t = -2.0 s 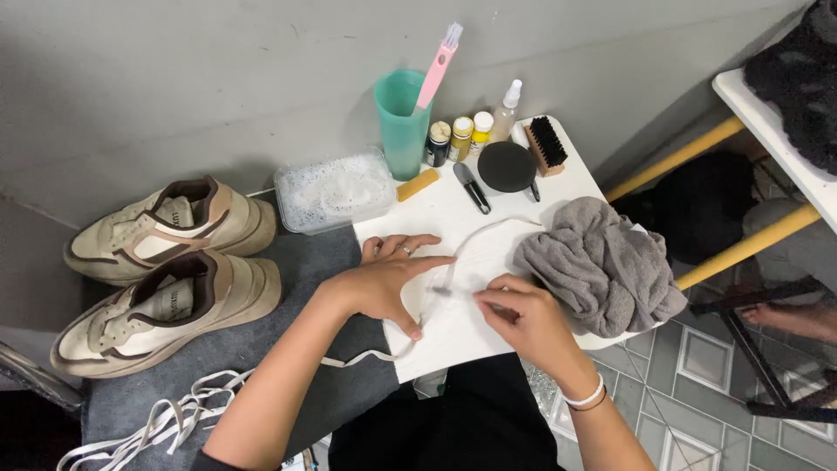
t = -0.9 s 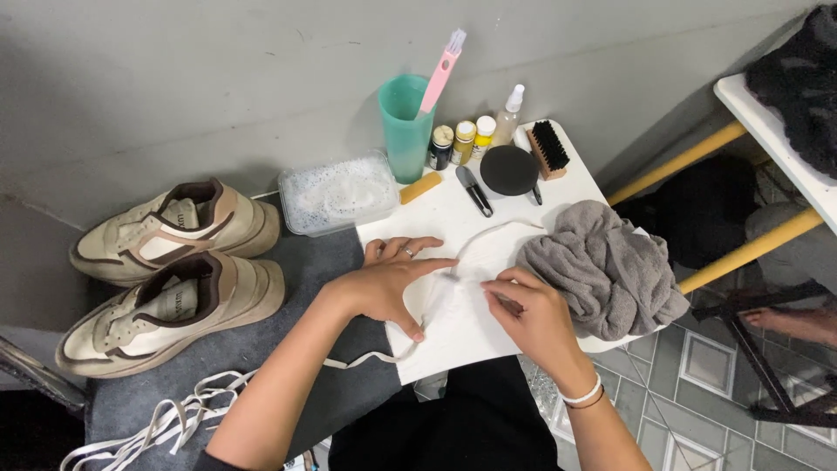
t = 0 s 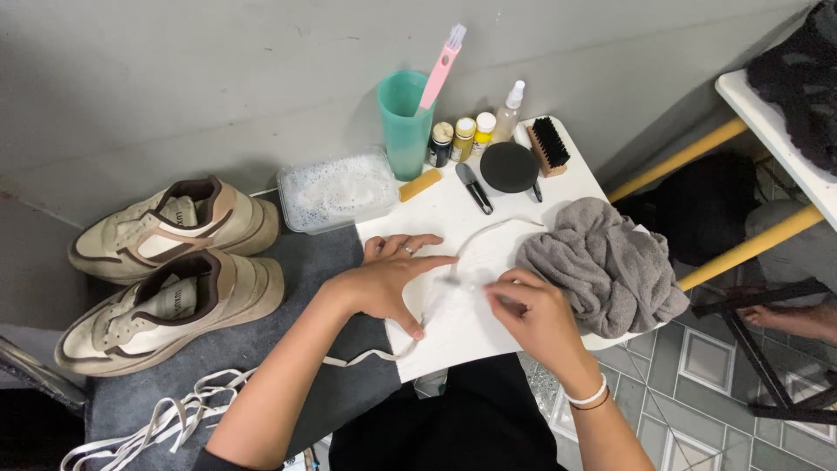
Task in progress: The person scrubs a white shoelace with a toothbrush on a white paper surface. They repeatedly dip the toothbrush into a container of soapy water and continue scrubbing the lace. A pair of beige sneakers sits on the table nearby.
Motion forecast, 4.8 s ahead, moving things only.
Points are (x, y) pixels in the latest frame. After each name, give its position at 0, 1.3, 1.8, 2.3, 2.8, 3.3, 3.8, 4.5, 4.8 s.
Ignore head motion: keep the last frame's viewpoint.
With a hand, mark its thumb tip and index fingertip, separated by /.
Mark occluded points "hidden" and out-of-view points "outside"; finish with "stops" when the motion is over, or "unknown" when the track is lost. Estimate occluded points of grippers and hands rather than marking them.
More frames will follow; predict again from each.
clear-handled toothbrush: (481, 289) (476, 296) (487, 282) (479, 297) (485, 291) (473, 306) (480, 305) (478, 303) (485, 296)
right hand: (492, 300)/(480, 298) (489, 302)/(480, 301) (499, 296)/(490, 291) (493, 307)/(483, 304) (500, 304)/(489, 301) (483, 319)/(475, 309) (490, 321)/(482, 307) (489, 320)/(479, 316) (497, 308)/(487, 305)

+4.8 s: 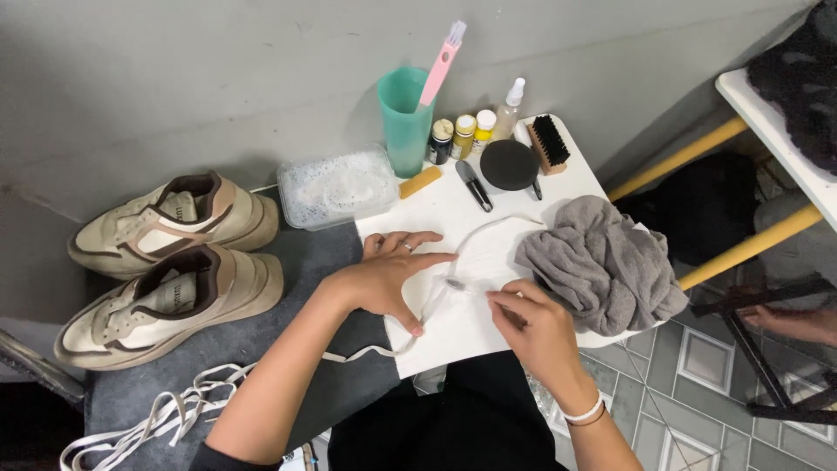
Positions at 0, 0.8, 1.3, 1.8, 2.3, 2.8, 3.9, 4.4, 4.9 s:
clear-handled toothbrush: (484, 293) (481, 292) (480, 290) (472, 305) (469, 307) (481, 297) (469, 295) (489, 297) (477, 315)
right hand: (495, 305)/(486, 302) (491, 306)/(483, 303) (487, 312)/(478, 307) (484, 315)/(476, 312) (479, 318)/(471, 310) (491, 309)/(486, 299) (483, 299)/(474, 299) (498, 311)/(490, 303) (487, 327)/(478, 317)

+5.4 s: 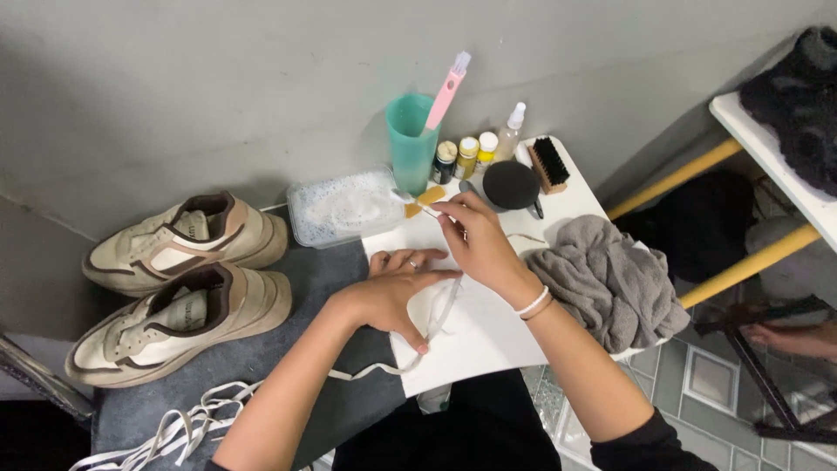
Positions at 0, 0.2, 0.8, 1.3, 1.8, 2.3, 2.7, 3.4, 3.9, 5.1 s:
clear-handled toothbrush: (432, 211) (417, 202) (433, 205) (438, 212) (505, 297) (480, 311) (467, 303) (462, 327) (471, 349) (490, 283)
right hand: (444, 218)/(432, 209) (432, 205)/(417, 200) (455, 210)/(436, 208) (454, 222)/(441, 211) (517, 315)/(506, 295) (493, 332)/(479, 310) (486, 314)/(474, 317) (483, 329)/(468, 335) (483, 366)/(473, 349) (504, 299)/(489, 288)

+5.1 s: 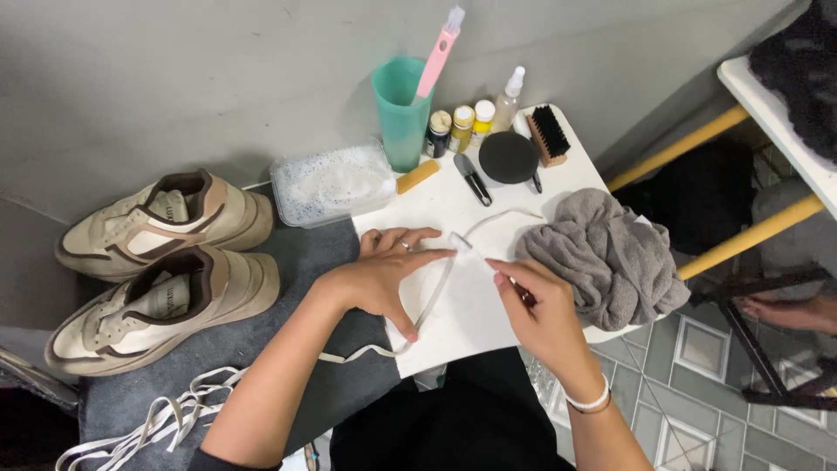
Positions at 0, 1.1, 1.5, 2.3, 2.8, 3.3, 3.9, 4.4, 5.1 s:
clear-handled toothbrush: (487, 262) (430, 194) (413, 207) (466, 301) (468, 297) (474, 293) (472, 292) (459, 314) (461, 309)
right hand: (501, 279)/(486, 268) (450, 209)/(430, 195) (432, 214)/(410, 205) (483, 317)/(468, 304) (486, 315)/(467, 297) (490, 310)/(480, 311) (489, 309)/(475, 307) (474, 331)/(459, 317) (479, 324)/(466, 323)

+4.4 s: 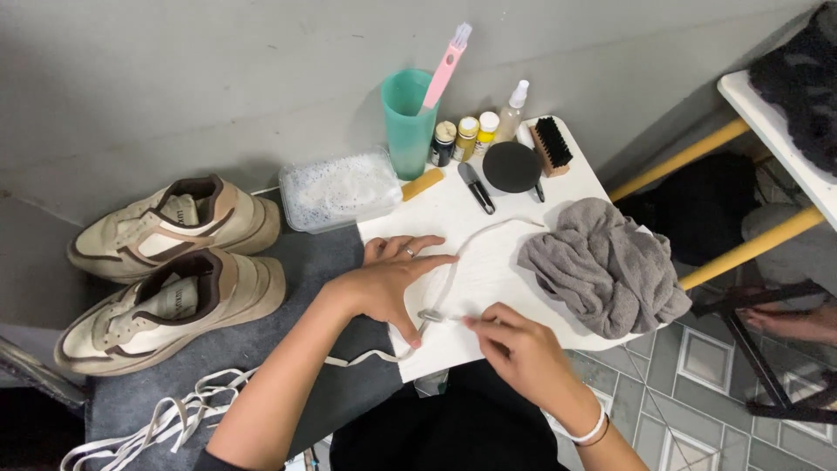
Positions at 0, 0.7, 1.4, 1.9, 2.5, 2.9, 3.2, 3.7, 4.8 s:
clear-handled toothbrush: (462, 319) (464, 314) (486, 283) (483, 290) (487, 287) (464, 316) (480, 297) (467, 311) (481, 296)
right hand: (477, 336)/(461, 322) (481, 329)/(468, 328) (502, 300)/(492, 300) (498, 310)/(484, 294) (500, 306)/(489, 286) (487, 325)/(474, 322) (494, 314)/(484, 314) (485, 327)/(476, 327) (496, 315)/(485, 317)

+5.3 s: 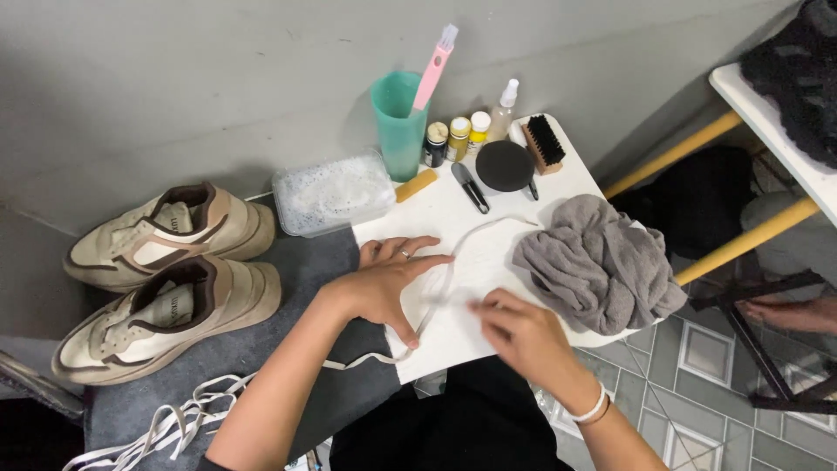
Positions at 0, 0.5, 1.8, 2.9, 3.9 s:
clear-handled toothbrush: (468, 305) (460, 310) (457, 309) (459, 226) (461, 224)
right hand: (482, 322)/(466, 309) (475, 327)/(461, 314) (475, 323)/(462, 325) (477, 242)/(459, 226) (473, 242)/(462, 220)

